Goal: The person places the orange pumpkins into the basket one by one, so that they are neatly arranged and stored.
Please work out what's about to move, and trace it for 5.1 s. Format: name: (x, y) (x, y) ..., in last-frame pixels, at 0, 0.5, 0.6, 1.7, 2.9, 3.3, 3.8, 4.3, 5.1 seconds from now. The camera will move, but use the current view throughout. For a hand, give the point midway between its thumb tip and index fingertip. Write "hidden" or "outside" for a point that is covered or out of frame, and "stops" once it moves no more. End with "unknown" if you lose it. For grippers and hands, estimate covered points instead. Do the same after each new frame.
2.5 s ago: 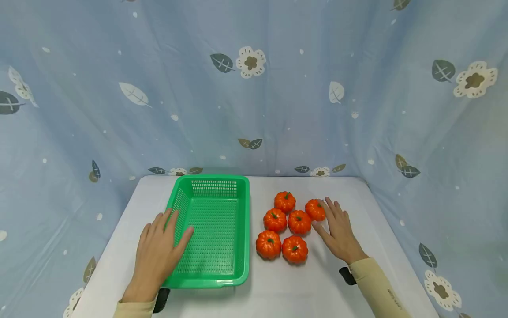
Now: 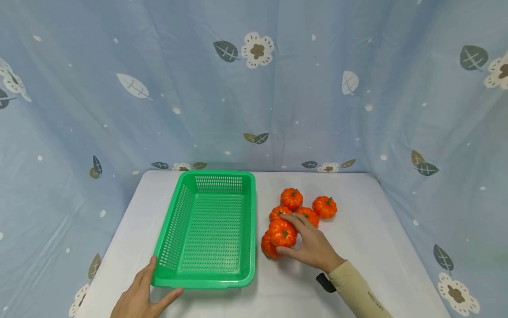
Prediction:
small orange pumpkin: (283, 233) (249, 223) (241, 222) (186, 241) (189, 251) stops
right hand: (277, 235) (242, 226) (234, 224) (178, 244) (180, 255) (177, 250) (185, 233) (236, 233) (273, 242)

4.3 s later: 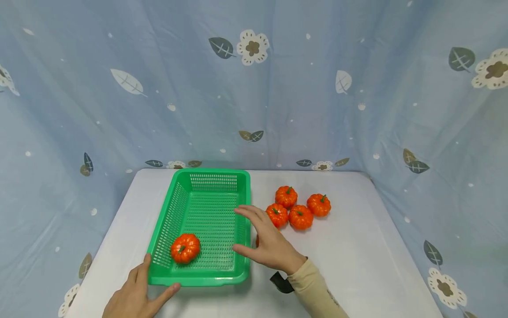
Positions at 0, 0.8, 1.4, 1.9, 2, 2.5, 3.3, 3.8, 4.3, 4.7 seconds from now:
small orange pumpkin: (268, 243) (268, 243) (269, 240) (270, 241) (269, 241) (266, 234) (250, 217) (225, 232) (213, 242) (208, 249)
right hand: (231, 230) (268, 239) (267, 242) (267, 244) (267, 244) (267, 238) (249, 220) (222, 235) (209, 245) (204, 252)

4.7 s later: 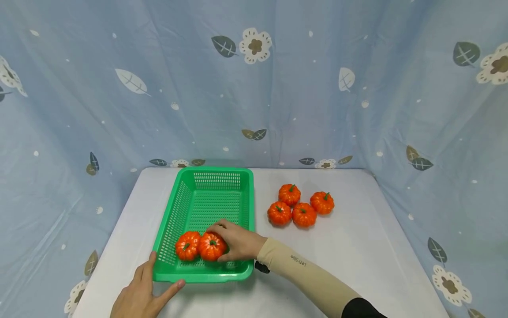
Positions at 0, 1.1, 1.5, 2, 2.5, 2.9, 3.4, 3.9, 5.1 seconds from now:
small orange pumpkin: (279, 214) (279, 214) (279, 214) (279, 214) (279, 214) (277, 213) (274, 214) (274, 214) (258, 185)
right hand: (209, 250) (215, 252) (209, 250) (227, 218) (261, 199) (271, 208) (270, 215) (269, 215) (253, 185)

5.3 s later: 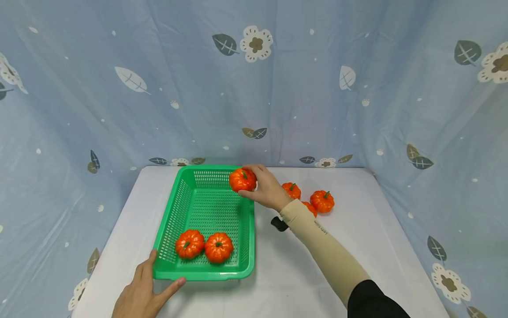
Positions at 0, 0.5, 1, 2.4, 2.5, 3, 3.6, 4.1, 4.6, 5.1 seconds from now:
small orange pumpkin: (243, 181) (210, 185) (196, 206) (199, 219) stops
right hand: (237, 181) (204, 184) (189, 206) (192, 218) (192, 218) (192, 217) (192, 217) (193, 217) (196, 209) (209, 200)

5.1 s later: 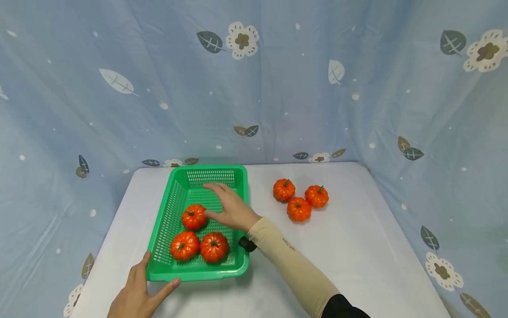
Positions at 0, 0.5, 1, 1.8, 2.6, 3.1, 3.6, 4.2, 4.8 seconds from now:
small orange pumpkin: (299, 209) (299, 209) (299, 209) (298, 209) (297, 210) (296, 211) (295, 213) (293, 210) (264, 201)
right hand: (201, 200) (227, 196) (265, 196) (293, 204) (294, 212) (293, 214) (292, 217) (290, 213) (261, 205)

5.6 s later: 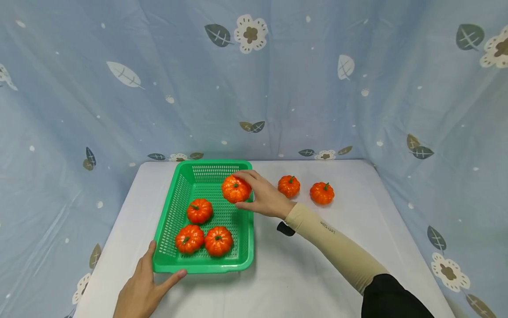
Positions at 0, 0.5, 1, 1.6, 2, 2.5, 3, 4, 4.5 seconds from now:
small orange pumpkin: (236, 189) (223, 194) (223, 207) (224, 214) (224, 214) (224, 214) (225, 213) stops
right hand: (230, 192) (218, 197) (218, 208) (219, 215) (219, 215) (219, 216) (218, 216) (248, 175) (282, 172)

